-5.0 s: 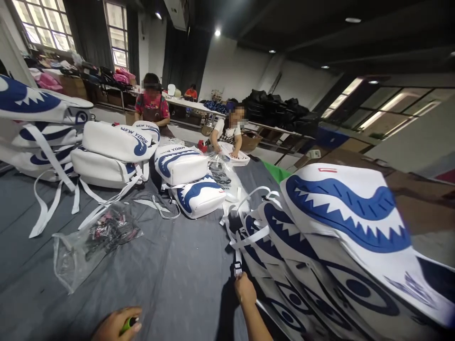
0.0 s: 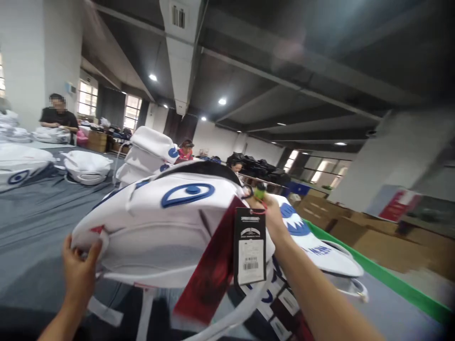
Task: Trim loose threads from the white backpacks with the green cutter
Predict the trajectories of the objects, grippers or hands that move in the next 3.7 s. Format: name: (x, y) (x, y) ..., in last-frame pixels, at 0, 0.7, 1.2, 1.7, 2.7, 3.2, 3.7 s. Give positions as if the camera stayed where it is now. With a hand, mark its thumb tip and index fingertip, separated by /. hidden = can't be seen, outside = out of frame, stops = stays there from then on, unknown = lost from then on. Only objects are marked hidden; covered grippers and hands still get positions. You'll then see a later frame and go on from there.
green thread cutter: (259, 193) (246, 313) (222, 283) (201, 280) (186, 319) (187, 316) (188, 311)
white shark backpack: (171, 227) (157, 309) (156, 303) (155, 296) (162, 300) (163, 296) (164, 295)
left hand: (101, 235)/(71, 232) (190, 248)/(192, 229) unknown
right hand: (243, 186)/(245, 199) (234, 298)/(233, 304) (209, 275)/(213, 257) (192, 275)/(191, 261) (188, 316)/(177, 299) (188, 316)/(179, 297) (185, 309)/(182, 289)

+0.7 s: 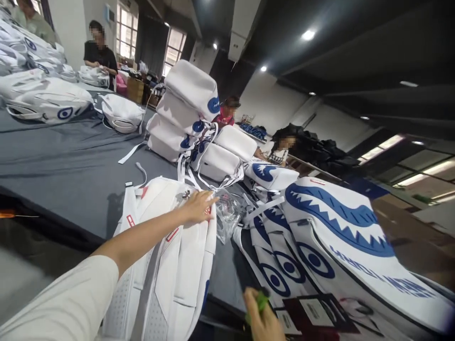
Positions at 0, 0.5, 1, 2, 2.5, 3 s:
green thread cutter: (259, 305) (241, 274) (213, 253) (191, 279) (192, 276) (194, 274)
white shark backpack: (165, 260) (165, 256) (164, 251) (171, 257) (172, 253) (173, 252)
right hand: (249, 287)/(244, 287) (226, 259)/(235, 241) (204, 245)/(206, 232) (193, 276)/(185, 260) (193, 276)/(188, 260) (192, 270)/(191, 254)

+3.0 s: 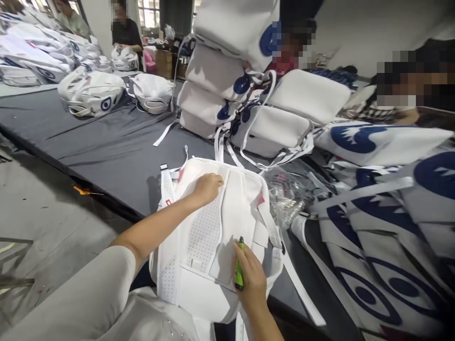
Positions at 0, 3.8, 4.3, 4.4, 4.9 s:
right hand: (236, 258)/(235, 244) outside outside outside outside

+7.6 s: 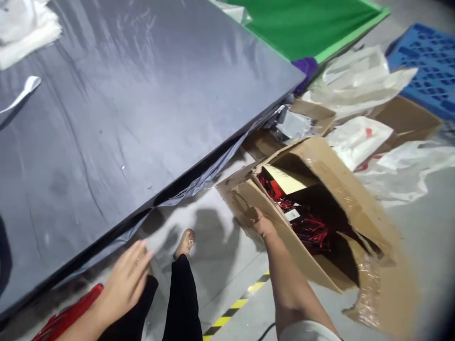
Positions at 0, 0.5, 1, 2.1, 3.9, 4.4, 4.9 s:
cardboard box of red tags: (313, 223) (296, 207) (296, 207) (296, 207) hidden hidden hidden
left hand: (139, 267)/(149, 247) (185, 226)/(186, 218) (197, 209)/(192, 203) (209, 212)/(204, 204) unknown
right hand: (252, 218)/(251, 209) (221, 188)/(219, 187) (236, 202)/(233, 201) unknown

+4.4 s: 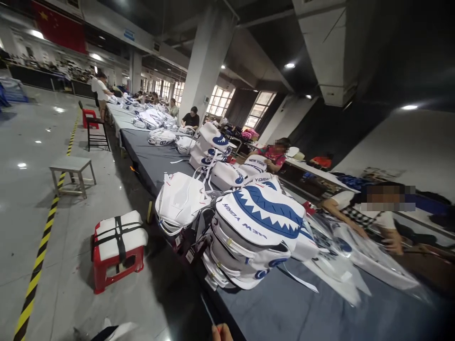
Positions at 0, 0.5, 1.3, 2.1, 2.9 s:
white cloth: hidden outside (133, 265) (88, 236) (103, 203)
small red-handled tool: hidden (208, 335) (149, 284) (117, 234) hidden

